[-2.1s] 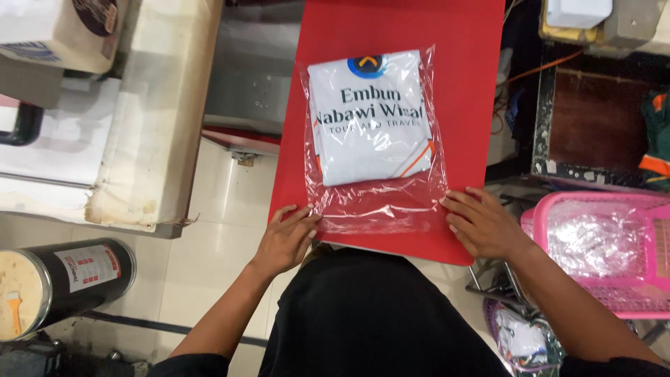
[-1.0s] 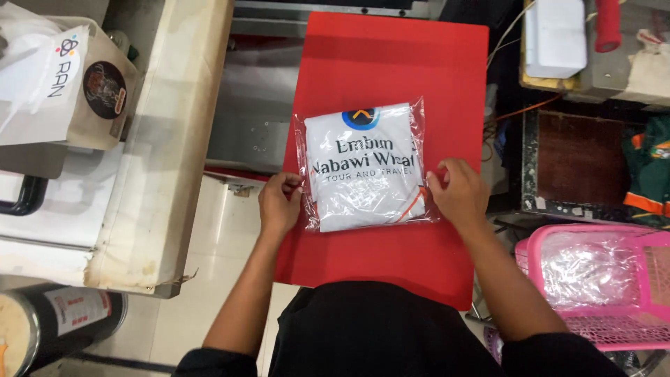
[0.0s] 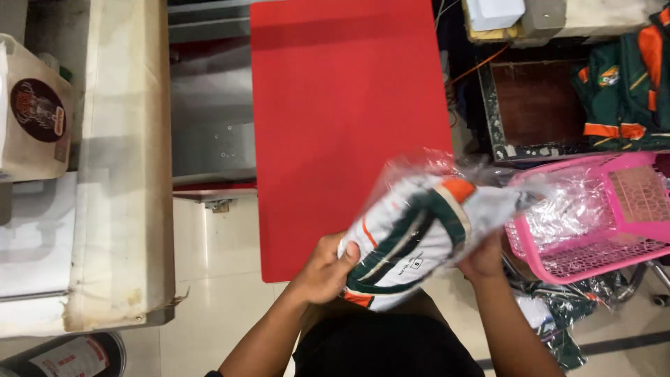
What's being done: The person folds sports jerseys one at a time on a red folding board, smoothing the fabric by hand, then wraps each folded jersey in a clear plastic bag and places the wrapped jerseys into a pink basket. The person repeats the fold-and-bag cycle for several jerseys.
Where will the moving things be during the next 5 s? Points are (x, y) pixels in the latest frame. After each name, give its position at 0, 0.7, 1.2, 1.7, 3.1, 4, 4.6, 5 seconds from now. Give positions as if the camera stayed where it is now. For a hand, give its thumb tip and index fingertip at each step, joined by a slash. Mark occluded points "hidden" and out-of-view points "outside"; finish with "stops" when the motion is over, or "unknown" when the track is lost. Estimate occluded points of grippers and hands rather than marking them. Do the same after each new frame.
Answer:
white jersey in clear plastic bag: (419, 239) (573, 296) (621, 315) hidden hidden hidden hidden hidden
green and orange jersey: (651, 73) (651, 73) (651, 73) (651, 73) (521, 251) (384, 170) (278, 169) (327, 173)
left hand: (364, 246)/(381, 236) (502, 245)/(482, 222) (463, 284)/(452, 276) (457, 295)/(446, 287) (516, 195)/(545, 191) (352, 167)/(332, 143) (226, 160)/(250, 136) (221, 169)/(229, 152)
right hand: (470, 227)/(474, 193) (613, 292)/(601, 285) (656, 310)/outside outside (606, 194)/(575, 178) (432, 155)/(424, 150) (322, 135)/(310, 120) (450, 155)/(448, 144)

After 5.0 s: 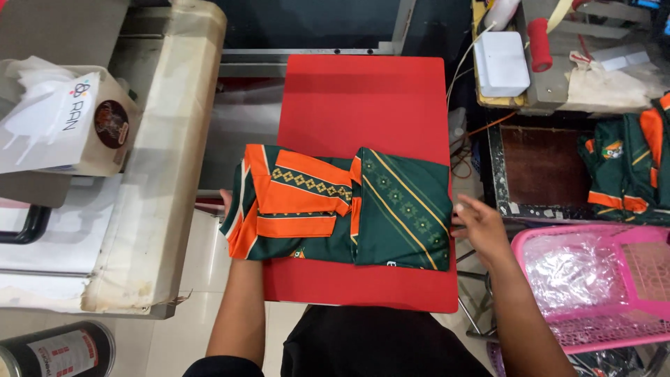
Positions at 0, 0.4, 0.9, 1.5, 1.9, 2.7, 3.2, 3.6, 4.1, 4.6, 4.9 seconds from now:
green and orange jersey: (340, 207) (354, 211) (352, 213) (358, 213) (362, 214) (362, 191) (362, 190) (362, 197) (358, 213) stops
left hand: (245, 191)/(255, 177) (270, 205)/(261, 195) (395, 269)/(384, 239) (419, 291)/(427, 273) (299, 185)/(297, 170) (304, 149)/(297, 128) (283, 229)/(291, 204) (256, 294)/(262, 277) (249, 360)/(255, 348) (251, 349)/(255, 337) (250, 340)/(256, 327)
right hand: (458, 206)/(458, 196) (418, 207)/(417, 194) (372, 193)/(367, 180) (507, 254)/(515, 245) (456, 217)/(458, 201) (458, 187)/(462, 169) (453, 226)/(455, 202) (464, 282)/(471, 276) (461, 328)/(461, 318) (471, 320)/(466, 307) (472, 311)/(468, 302)

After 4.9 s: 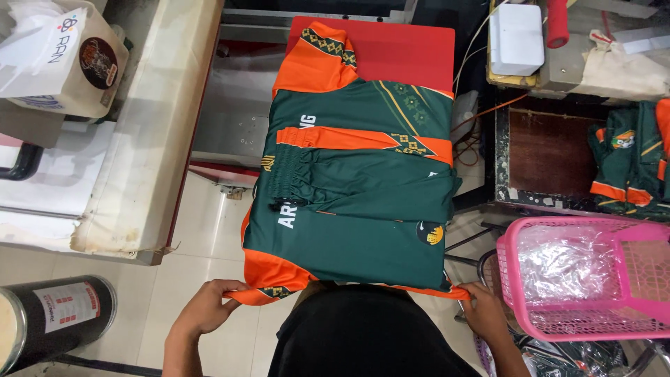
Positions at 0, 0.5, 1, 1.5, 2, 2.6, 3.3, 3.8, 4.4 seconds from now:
green and orange jersey: (356, 183) (362, 164) (357, 160) stops
left hand: (241, 302)/(247, 291) (235, 178)/(249, 168) (260, 170)/(251, 158) (239, 174)/(242, 175) (296, 152)/(301, 128) (314, 177)/(284, 146) (268, 176)/(260, 158) (273, 196)/(266, 190) (301, 177)/(296, 150)
right hand: (462, 294)/(459, 285) (507, 245)/(499, 244) (463, 213)/(467, 194) (463, 179)/(464, 177) (460, 188)/(453, 187) (430, 173)/(436, 161) (334, 183)/(324, 178) (347, 187)/(342, 168) (361, 177)/(357, 172)

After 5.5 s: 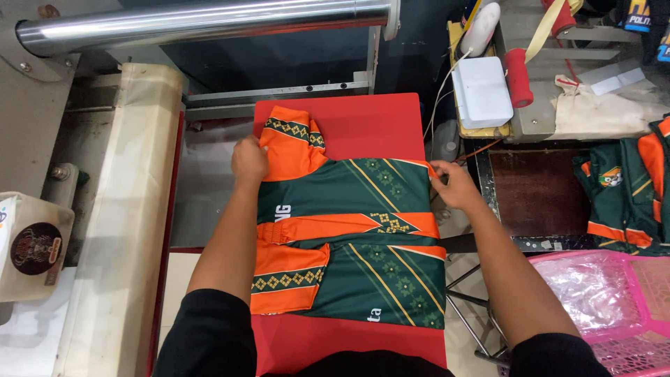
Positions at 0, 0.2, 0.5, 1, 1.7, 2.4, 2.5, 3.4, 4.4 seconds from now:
green and orange jersey: (348, 232) (344, 233) (343, 262) (340, 258) (341, 255) (341, 257) (340, 255) (335, 258) (329, 252)
left hand: (270, 142)/(259, 134) (256, 116)/(257, 119) (224, 267)/(220, 255) (234, 236)/(230, 236) (232, 206)/(225, 200) (242, 265)/(248, 255) (245, 256)/(244, 240) (388, 286)/(375, 241) (397, 317)/(398, 308)
right hand: (426, 176)/(425, 156) (447, 171)/(449, 163) (465, 272)/(468, 271) (448, 271)/(445, 255) (459, 287)/(458, 279) (313, 271)/(317, 266) (323, 252)/(327, 246) (437, 251)/(410, 248) (389, 245)/(382, 229)

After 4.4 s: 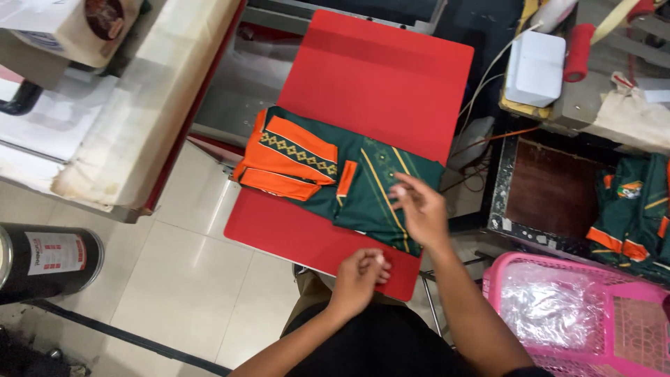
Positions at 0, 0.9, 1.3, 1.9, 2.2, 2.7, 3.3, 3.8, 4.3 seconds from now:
green and orange jersey: (340, 178) (394, 208) (340, 190) (376, 125) (368, 175) (367, 178) (371, 187) stops
clear plastic bag: hidden hidden hidden hidden hidden hidden hidden (557, 326) (552, 313)
left hand: (382, 258)/(385, 254) (413, 250)/(430, 229) (304, 205)/(289, 198) (317, 157)/(309, 134) (317, 227)/(343, 213) (375, 174)/(380, 146) (417, 297)/(422, 255) outside outside
right hand: (399, 190)/(397, 174) (515, 206)/(497, 188) (316, 140)/(333, 122) (430, 146)/(443, 90) (401, 246)/(407, 230) (378, 172)/(393, 145) (449, 289)/(459, 271) (513, 364)/(522, 346) (501, 299)/(494, 272)

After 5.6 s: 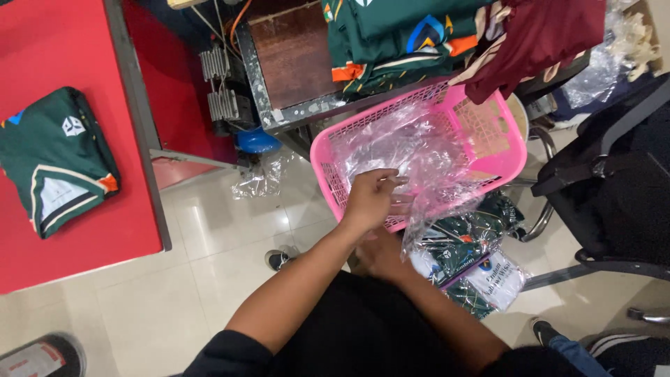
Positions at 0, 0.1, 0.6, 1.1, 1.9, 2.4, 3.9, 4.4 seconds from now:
green and orange jersey: (58, 157) (58, 157) (58, 157) (58, 157) (58, 157) (58, 157) (123, 186) (81, 205)
clear plastic bag: (440, 209) (425, 203) (264, 227) (238, 213) (23, 203) (41, 109) outside outside
left hand: (394, 178)/(400, 172) (372, 186)/(384, 179) (193, 215)/(208, 207) (179, 230)/(196, 224) outside outside (19, 204)/(3, 180) (51, 221)/(41, 208)
right hand: (358, 251)/(354, 232) (370, 213)/(370, 190) (381, 210)/(379, 177) (439, 158)/(432, 148) (205, 184)/(222, 134) (170, 119)/(174, 124) (203, 191)/(213, 174) (190, 208)/(181, 165)

